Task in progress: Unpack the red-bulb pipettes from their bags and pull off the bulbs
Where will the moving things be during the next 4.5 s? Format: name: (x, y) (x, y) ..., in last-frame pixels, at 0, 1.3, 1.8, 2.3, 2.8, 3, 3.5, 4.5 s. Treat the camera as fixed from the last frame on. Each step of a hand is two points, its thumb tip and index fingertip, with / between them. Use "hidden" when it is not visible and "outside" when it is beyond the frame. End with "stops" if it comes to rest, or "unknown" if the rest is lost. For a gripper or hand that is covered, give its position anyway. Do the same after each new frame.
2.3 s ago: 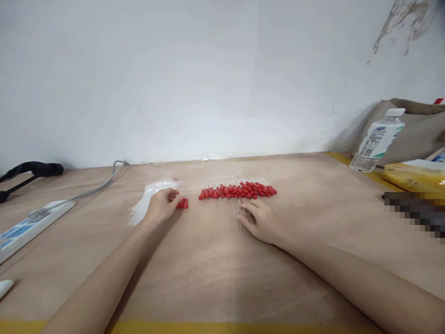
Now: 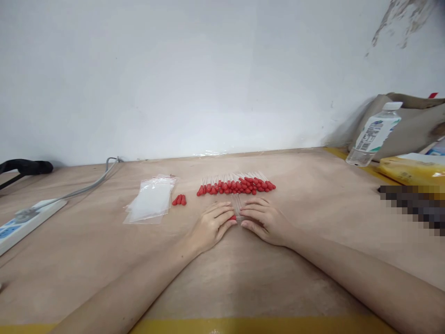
red rubber bulb: (232, 218) (229, 225) (225, 226) (170, 191) (166, 197) (171, 199) stops
clear glass pipette tube: (243, 218) (240, 225) (239, 226) (247, 203) (244, 206) stops
left hand: (235, 223)/(239, 215) (232, 229)/(237, 229) (229, 231)/(232, 235) (177, 188)/(177, 187) (174, 195)/(169, 190) (172, 193)/(169, 192) (197, 201)/(199, 195) (213, 190)/(214, 189)
right hand: (245, 223)/(238, 216) (243, 228)/(240, 228) (245, 229)/(238, 227) (254, 206)/(246, 199) (252, 207)/(249, 207) (245, 212)/(245, 207) (242, 219)/(243, 208) (245, 223)/(241, 204)

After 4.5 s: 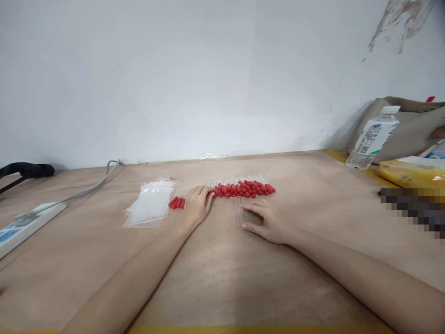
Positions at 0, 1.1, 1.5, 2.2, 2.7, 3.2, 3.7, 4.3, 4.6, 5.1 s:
red rubber bulb: (211, 193) (227, 219) (229, 222) (230, 226) (228, 229) (229, 234) (228, 235) (165, 190) (167, 196) (169, 199)
clear glass pipette tube: (212, 184) (242, 218) (242, 221) (240, 224) (239, 228) (240, 232) (242, 233) (254, 203) (249, 211) (246, 214)
left hand: (213, 193)/(214, 192) (220, 225)/(225, 223) (232, 226)/(237, 219) (233, 230)/(238, 220) (233, 231)/(236, 229) (232, 235)/(234, 235) (230, 238)/(231, 238) (168, 192)/(168, 187) (174, 194)/(169, 191) (221, 199)/(221, 196)
right hand: (245, 227)/(241, 207) (246, 223)/(241, 219) (244, 228)/(239, 220) (241, 228)/(233, 224) (245, 231)/(240, 230) (247, 236)/(241, 232) (252, 236)/(243, 233) (261, 208)/(256, 205) (255, 212)/(252, 210) (247, 227)/(244, 209)

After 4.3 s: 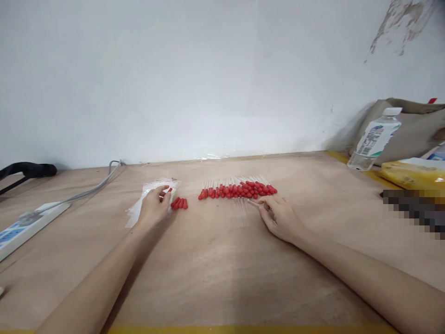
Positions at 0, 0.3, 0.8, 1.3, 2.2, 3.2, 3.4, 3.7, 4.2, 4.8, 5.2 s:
red rubber bulb: (167, 190) (169, 197) (172, 200) stops
clear glass pipette tube: (256, 204) (251, 211) (248, 215) (248, 215) hidden hidden hidden hidden hidden hidden hidden
red rubber bulb: hidden hidden hidden (221, 192) (228, 222) (236, 222) (236, 223) (235, 226) (234, 227) (183, 187) (167, 191)
clear glass pipette tube: hidden hidden hidden (221, 183) (245, 220) (245, 221) (245, 223) (245, 225) (247, 227) (258, 203) (251, 210)
left hand: (171, 192)/(170, 187) (176, 194)/(171, 191) (223, 200)/(223, 197) (229, 189)/(223, 191) (221, 222)/(220, 221) (238, 225)/(243, 216) (237, 227)/(244, 222) (236, 229)/(243, 227) (234, 230)/(239, 229) (185, 189)/(187, 184) (171, 191)/(166, 186)
right hand: (263, 208)/(258, 206) (257, 213)/(253, 211) (250, 227)/(246, 209) (250, 227)/(247, 209) (252, 225)/(244, 210) (246, 222)/(239, 218) (248, 226)/(241, 226) (250, 228)/(244, 229) (256, 228)/(247, 227) (263, 208)/(259, 205) (253, 213)/(250, 208)

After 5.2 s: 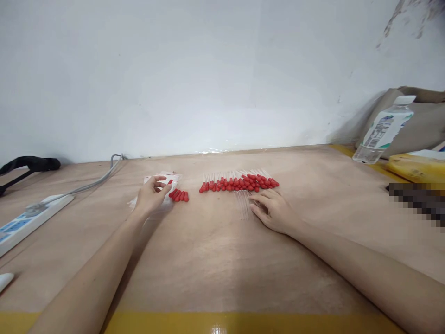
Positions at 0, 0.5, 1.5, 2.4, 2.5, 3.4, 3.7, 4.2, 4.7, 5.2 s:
red rubber bulb: (168, 184) (171, 190) (173, 193) (173, 193) (173, 193) (173, 193) (173, 193) (173, 193) (173, 193) hidden
red rubber bulb: hidden hidden (213, 196) (235, 215) (235, 215) (238, 218) (237, 220) (235, 222) (218, 208) (164, 178)
clear glass pipette tube: hidden hidden (230, 188) (246, 215) (245, 215) (247, 218) (247, 220) (247, 223) (260, 206) (258, 195)
left hand: (171, 184)/(166, 179) (179, 186)/(175, 186) (205, 200)/(205, 201) (239, 217)/(244, 213) (238, 216)/(242, 212) (239, 222)/(243, 219) (237, 223)/(242, 222) (235, 225)/(242, 225) (220, 212)/(225, 213) (167, 182)/(170, 175)
right hand: (254, 206)/(251, 201) (249, 213)/(247, 201) (254, 209)/(254, 182) (248, 219)/(244, 214) (246, 222)/(242, 212) (248, 221)/(243, 221) (249, 223)/(245, 223) (252, 226)/(246, 222) (267, 209)/(260, 205) (265, 199)/(259, 196)

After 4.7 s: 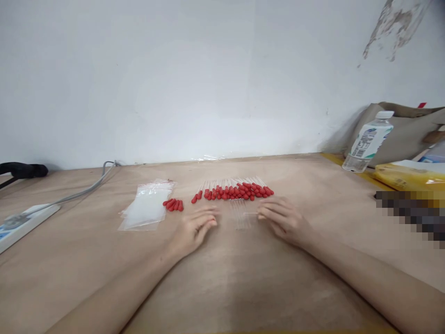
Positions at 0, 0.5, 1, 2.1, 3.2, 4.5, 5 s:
red rubber bulb: (213, 219) (160, 188) (160, 195) hidden (167, 203) stops
clear glass pipette tube: (256, 215) (254, 204) (248, 213) (249, 217) hidden hidden hidden
red rubber bulb: (195, 199) (195, 199) (195, 199) (195, 198) (230, 223) (230, 231) (229, 233)
clear glass pipette tube: (200, 187) (200, 187) (200, 187) (201, 189) (246, 221) (241, 231) (241, 233)
left hand: (216, 223)/(221, 223) (162, 192)/(165, 184) (168, 193)/(162, 190) (196, 200)/(191, 200) (222, 224)/(223, 221) (232, 235)/(238, 235) (232, 236)/(237, 239)
right hand: (263, 218)/(256, 215) (261, 208)/(255, 205) (249, 223)/(249, 215) (250, 231)/(247, 212) (249, 228)/(245, 218) (245, 235)/(242, 235) (249, 238)/(242, 235)

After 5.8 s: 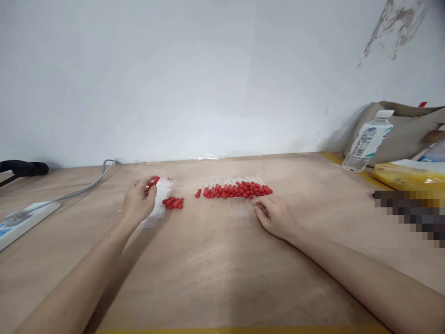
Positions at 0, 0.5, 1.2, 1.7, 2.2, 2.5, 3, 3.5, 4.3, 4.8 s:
red rubber bulb: (154, 183) (162, 196) (164, 198) stops
red rubber bulb: (198, 193) (198, 193) (198, 191) (214, 201) (224, 219) (224, 223) (226, 225) (227, 230) (224, 234) (215, 231)
clear glass pipette tube: (202, 183) (202, 183) (207, 186) (234, 194) (242, 219) (238, 223) (237, 226) (237, 230) (237, 234) (243, 227)
left hand: (155, 186)/(156, 177) (167, 195)/(162, 193) (202, 193)/(194, 195) (208, 206)/(207, 204) (221, 223)/(221, 215) (228, 227)/(231, 224) (229, 231)/(235, 221) (228, 234)/(232, 234) (226, 238)/(234, 242) (216, 234)/(222, 237)
right hand: (258, 207)/(254, 207) (249, 223)/(248, 212) (253, 214)/(249, 201) (254, 214)/(254, 188) (246, 222)/(241, 218) (241, 228)/(236, 220) (238, 227)/(230, 222) (241, 231)/(235, 234) (245, 237)/(238, 234) (256, 229)/(247, 225)

